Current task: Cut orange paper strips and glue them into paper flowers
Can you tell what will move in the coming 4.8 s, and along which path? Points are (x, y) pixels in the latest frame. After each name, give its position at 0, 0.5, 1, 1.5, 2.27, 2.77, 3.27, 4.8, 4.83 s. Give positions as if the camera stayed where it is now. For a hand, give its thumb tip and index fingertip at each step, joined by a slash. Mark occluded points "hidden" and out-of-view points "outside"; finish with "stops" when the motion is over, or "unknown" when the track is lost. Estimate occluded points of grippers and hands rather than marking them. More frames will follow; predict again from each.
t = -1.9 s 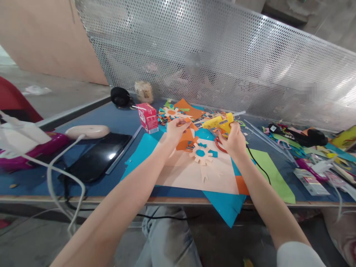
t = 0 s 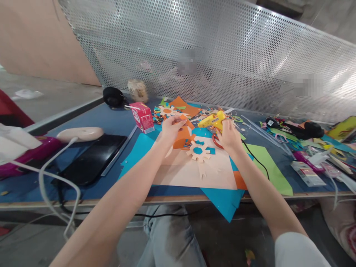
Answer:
yellow hot glue gun: (214, 119) (243, 126) (249, 138) stops
orange paper strip: (188, 122) (194, 125) (207, 139) (206, 138) (213, 130) (222, 123) (228, 118) (221, 121) (221, 121)
peach paper flower ring: (198, 151) (198, 151) (198, 151) (198, 151) (198, 150) (205, 134) (206, 133) stops
left hand: (188, 121)/(182, 121) (194, 123)/(191, 122) (210, 138)/(206, 135) (207, 131)/(205, 132) (197, 152)/(192, 141) (203, 133)/(197, 127) (203, 132)/(197, 131) (207, 133)/(202, 131) (207, 133)/(202, 131)
right hand: (217, 130)/(219, 127) (241, 130)/(251, 129) (208, 139)/(207, 142) (207, 140)/(207, 141) (213, 131)/(214, 132) (221, 126)/(221, 127) (228, 120)/(227, 122) (217, 127)/(217, 126) (216, 127)/(217, 126)

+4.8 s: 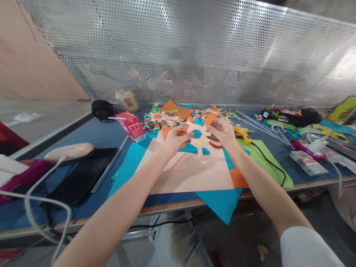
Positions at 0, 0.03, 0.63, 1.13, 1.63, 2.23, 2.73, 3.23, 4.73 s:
orange paper strip: (210, 119) (210, 119) (214, 133) (208, 139) (213, 135) (215, 125) (215, 117) (212, 135) (210, 122)
peach paper flower ring: (197, 134) (197, 134) (197, 128) (195, 127) (195, 128) (195, 133) (196, 131) (195, 138) (191, 126)
left hand: (197, 134)/(193, 132) (197, 134)/(193, 132) (191, 133)/(188, 129) (187, 135)/(186, 129) (193, 133)/(188, 130) (195, 132)/(190, 130) (195, 130)/(190, 130) (192, 130)/(195, 133) (191, 130)/(190, 129)
right hand: (206, 126)/(208, 125) (205, 127)/(208, 125) (206, 130)/(204, 131) (206, 136)/(201, 136) (208, 134)/(202, 133) (205, 132)/(206, 127) (205, 129)/(208, 124) (211, 130)/(207, 131) (207, 128)/(210, 122)

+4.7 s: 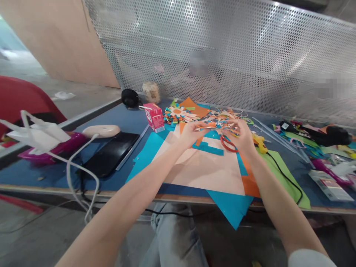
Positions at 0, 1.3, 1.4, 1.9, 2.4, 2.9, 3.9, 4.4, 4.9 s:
yellow hot glue gun: (259, 142) (239, 116) (238, 116) (236, 116) (237, 115) (236, 115) (247, 137) (263, 144) (263, 144)
orange paper strip: (229, 125) (220, 130) (220, 131) (220, 130) (219, 130) (219, 130) (215, 108) (229, 118) (230, 120)
peach paper flower ring: (210, 126) (205, 119) (205, 120) (204, 119) (204, 119) (204, 119) (204, 119) (213, 124) (216, 124)
left hand: (210, 130)/(208, 129) (199, 125)/(204, 123) (199, 125)/(204, 123) (200, 125)/(204, 123) (199, 125)/(204, 122) (200, 125)/(204, 122) (202, 122)/(197, 124) (208, 130)/(208, 126) (205, 128)/(209, 125)
right hand: (225, 131)/(228, 125) (238, 126)/(246, 115) (238, 125)/(245, 116) (238, 125)/(242, 116) (239, 125)/(242, 115) (240, 125)/(241, 115) (250, 132)/(254, 130) (229, 132)/(233, 116) (227, 134)/(229, 118)

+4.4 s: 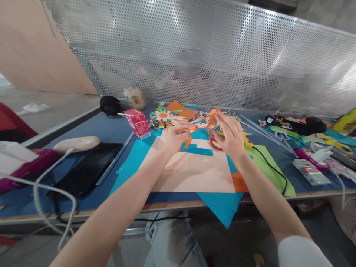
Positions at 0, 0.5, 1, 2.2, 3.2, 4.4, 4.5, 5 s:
orange paper strip: (212, 117) (214, 119) (210, 130) hidden hidden hidden hidden hidden
peach paper flower ring: (197, 125) (200, 124) (198, 125) (198, 127) (202, 133) (200, 127) stops
left hand: (194, 131)/(194, 127) (191, 130)/(195, 126) (192, 130)/(195, 127) (195, 130)/(193, 129) (199, 133)/(197, 135) (195, 135)/(201, 134) stops
right hand: (214, 132)/(215, 115) (213, 134)/(211, 117) (212, 134)/(206, 123) (212, 133)/(214, 115) (216, 126)/(216, 127) (208, 132)/(211, 134) stops

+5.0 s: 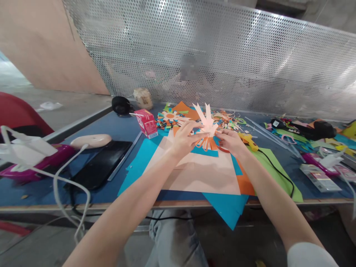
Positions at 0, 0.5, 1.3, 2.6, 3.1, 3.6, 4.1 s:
right hand: (214, 133)/(217, 135) (220, 127)/(220, 131) (221, 128)/(221, 128) (215, 134)/(217, 135) (216, 134)/(218, 135) (216, 134)/(217, 135) (217, 130)/(217, 134)

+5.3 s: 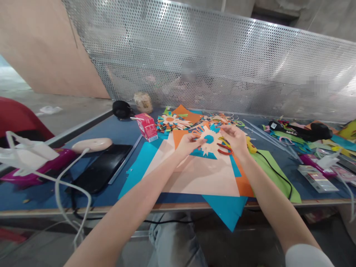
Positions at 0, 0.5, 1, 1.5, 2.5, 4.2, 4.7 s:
peach paper flower ring: (209, 139) (209, 139) (209, 138) (208, 137) (208, 131) (207, 131) (205, 131)
left hand: (208, 140)/(202, 143) (207, 139)/(202, 143) (206, 138)/(200, 144) (205, 137)/(201, 142) (202, 138)/(206, 137) (201, 137)/(205, 136) (193, 135)/(201, 133)
right hand: (220, 132)/(220, 128) (220, 132)/(221, 130) (221, 130)/(223, 130) (219, 133)/(222, 129) (212, 139)/(215, 139) (218, 134)/(217, 133) (218, 134)/(217, 134)

